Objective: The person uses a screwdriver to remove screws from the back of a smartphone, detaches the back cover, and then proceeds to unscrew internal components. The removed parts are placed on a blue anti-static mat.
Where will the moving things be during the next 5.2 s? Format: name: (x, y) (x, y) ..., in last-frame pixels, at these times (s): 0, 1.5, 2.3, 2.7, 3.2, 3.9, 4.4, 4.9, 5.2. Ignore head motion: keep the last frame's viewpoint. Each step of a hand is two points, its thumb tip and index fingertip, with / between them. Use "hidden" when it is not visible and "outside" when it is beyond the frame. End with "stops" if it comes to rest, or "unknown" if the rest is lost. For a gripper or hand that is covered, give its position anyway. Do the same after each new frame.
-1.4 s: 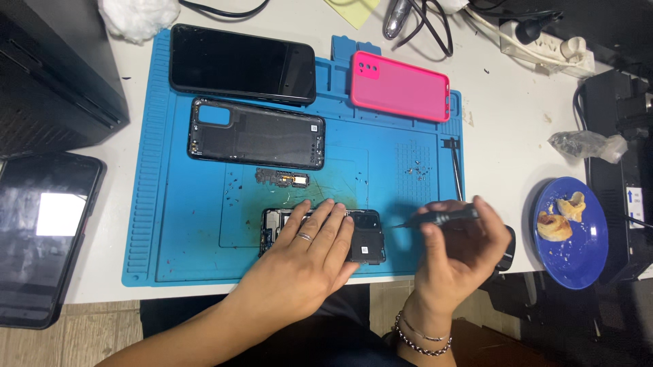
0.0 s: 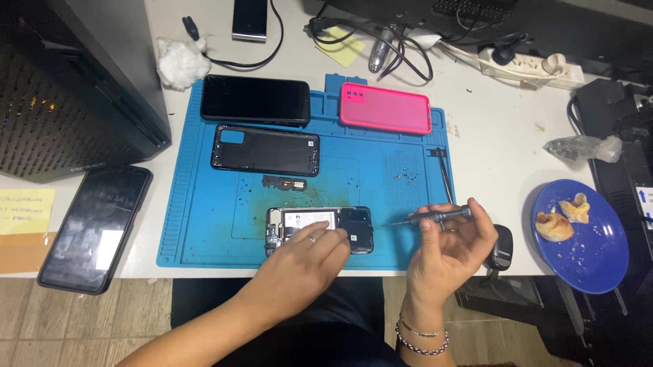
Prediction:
precision screwdriver: (433, 216) (369, 183) (369, 180) (365, 179) (351, 179) (365, 182) (360, 186) (365, 195) (366, 195)
left hand: (335, 251)/(340, 252) (343, 242)/(344, 237) (339, 240)/(339, 236) stops
right hand: (428, 218)/(471, 205) (360, 194)/(392, 166) (363, 190)/(393, 161) (361, 187)/(387, 158) (357, 190)/(366, 158) (361, 191)/(390, 163) (364, 193)/(380, 166) (364, 205)/(391, 180) (355, 207)/(393, 181)

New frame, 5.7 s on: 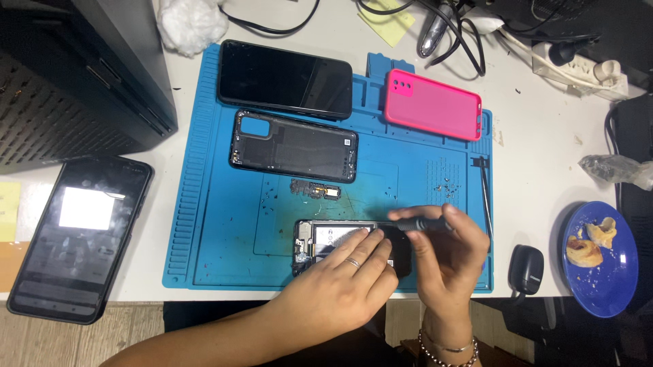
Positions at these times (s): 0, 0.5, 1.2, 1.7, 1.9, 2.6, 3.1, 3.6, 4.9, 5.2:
precision screwdriver: (416, 223) (414, 218) (422, 200) (414, 188) (410, 184) (420, 185) (420, 186) (465, 195) (499, 230) (496, 227)
black motherboard cover plate: (399, 249) (399, 249) (399, 249) (399, 249) (399, 249) (399, 249) (399, 249) (402, 252) (402, 180) (401, 181)
left hand: (382, 274)/(382, 272) (389, 277)/(388, 265) (390, 276)/(388, 266) (389, 277)/(387, 268) (388, 278)/(387, 271) (389, 277)/(389, 270) (394, 281)/(394, 273) (408, 281)/(408, 270) (412, 165)/(409, 165) (410, 160)/(414, 156)
right hand: (414, 234)/(447, 208) (396, 232)/(444, 196) (411, 207)/(455, 170) (405, 196)/(437, 149) (399, 192)/(424, 146) (405, 191)/(436, 145) (406, 193)/(438, 149) (451, 200)/(503, 160) (493, 231)/(553, 204) (487, 230)/(544, 203)

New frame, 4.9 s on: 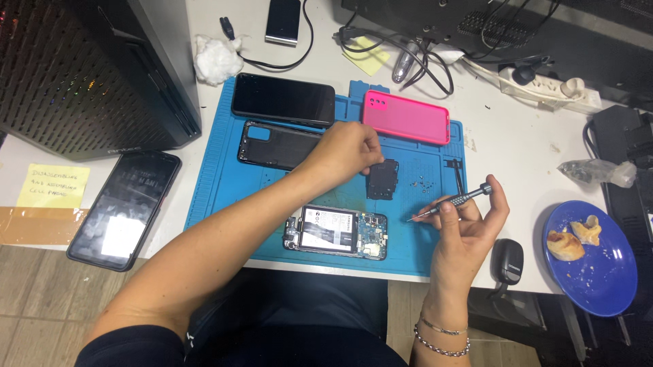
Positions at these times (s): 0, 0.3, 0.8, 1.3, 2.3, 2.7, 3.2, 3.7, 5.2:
precision screwdriver: (452, 203) (450, 201) (441, 201) (414, 185) (423, 184) (438, 184) (451, 185) (460, 198) (459, 200)
black motherboard cover plate: (383, 179) (382, 180) (384, 181) (386, 178) (384, 176) (381, 177) (380, 177) (385, 175) (391, 201)
left hand: (380, 156)/(378, 158) (378, 152)/(382, 151) (378, 160)/(386, 154) (379, 156)/(386, 152) (375, 153)/(383, 150) (374, 154)/(382, 150) (375, 154)/(383, 150) (373, 155)/(382, 148) (403, 179)/(407, 179)
right hand: (446, 203)/(493, 178) (441, 203)/(487, 178) (431, 206)/(481, 182) (405, 189)/(449, 168) (413, 186)/(461, 169) (429, 183)/(477, 172) (446, 184)/(491, 178) (474, 196)/(475, 183) (472, 197)/(475, 183)

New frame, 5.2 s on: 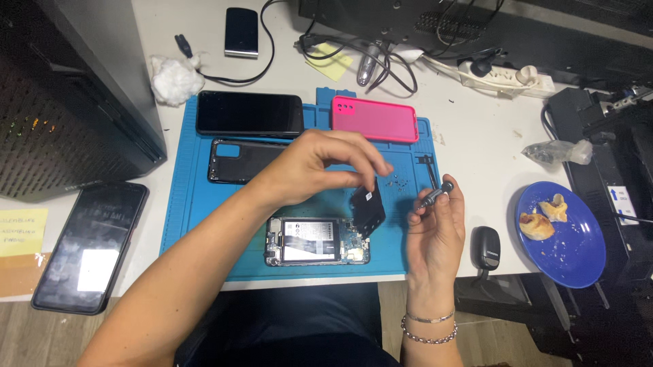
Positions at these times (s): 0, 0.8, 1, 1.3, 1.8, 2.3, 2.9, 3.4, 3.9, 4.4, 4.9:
precision screwdriver: (433, 198) (432, 198) (434, 198) (439, 199) (439, 200) (438, 200) (437, 201) (438, 201) (438, 201) (439, 201) (423, 224)
black motherboard cover plate: (366, 209) (365, 209) (372, 192) (376, 160) (375, 167) (375, 167) (375, 167) (373, 169) stops
left hand: (375, 187)/(378, 187) (371, 186)/(370, 183) (371, 168)/(374, 163) (367, 145)/(376, 137) (353, 157)/(356, 156) (350, 173)/(348, 175) (345, 173)/(351, 175) (362, 193)/(374, 192) (361, 191)/(381, 186) (303, 244)/(314, 200) (289, 259)/(292, 221)
right hand: (444, 194)/(446, 179) (446, 195)/(447, 179) (448, 195)/(450, 180) (451, 195)/(456, 182) (450, 197)/(455, 183) (451, 198)/(456, 183) (450, 198)/(455, 183) (451, 198)/(456, 184) (452, 199)/(458, 184) (451, 196)/(465, 179) (414, 227)/(427, 208)

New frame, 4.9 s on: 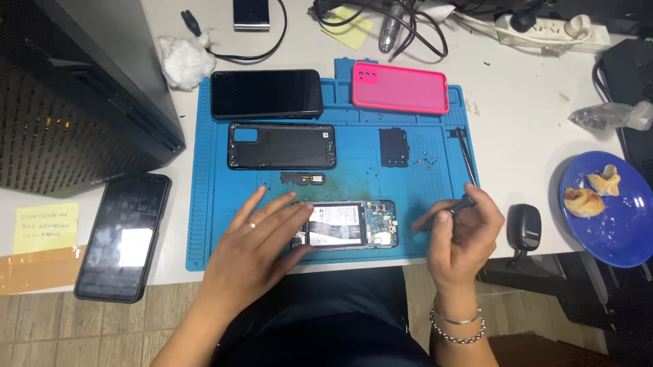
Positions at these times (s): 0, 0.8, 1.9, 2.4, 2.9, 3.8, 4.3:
precision screwdriver: (456, 208) (437, 217) stops
narrow black phone speaker module: (303, 178) (303, 178) hidden (290, 198) (293, 235) stops
left hand: (312, 247)/(312, 209) (228, 217)/(239, 219) (304, 182)/(308, 189) (286, 186)/(298, 175) (287, 224)/(295, 213) (294, 221)/(302, 208) (303, 253)/(303, 222)
right hand: (445, 211)/(461, 190) (434, 195)/(435, 173) (437, 196)/(443, 171) stops

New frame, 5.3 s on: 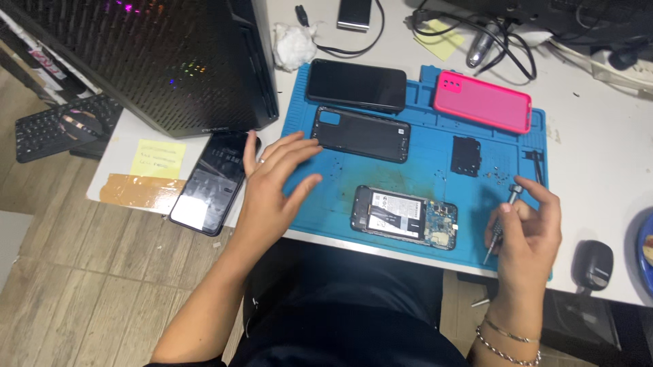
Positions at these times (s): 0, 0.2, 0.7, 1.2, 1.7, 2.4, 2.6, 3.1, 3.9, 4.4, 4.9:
left hand: (321, 176)/(322, 152) (305, 164)/(312, 150) (327, 166)/(331, 162) (326, 161)/(322, 170) (351, 179)/(354, 182) (363, 181)/(361, 185) (362, 182)/(362, 183) (362, 189)/(363, 190) (355, 182)/(359, 185) (348, 179)/(352, 193) (358, 177)/(358, 177)

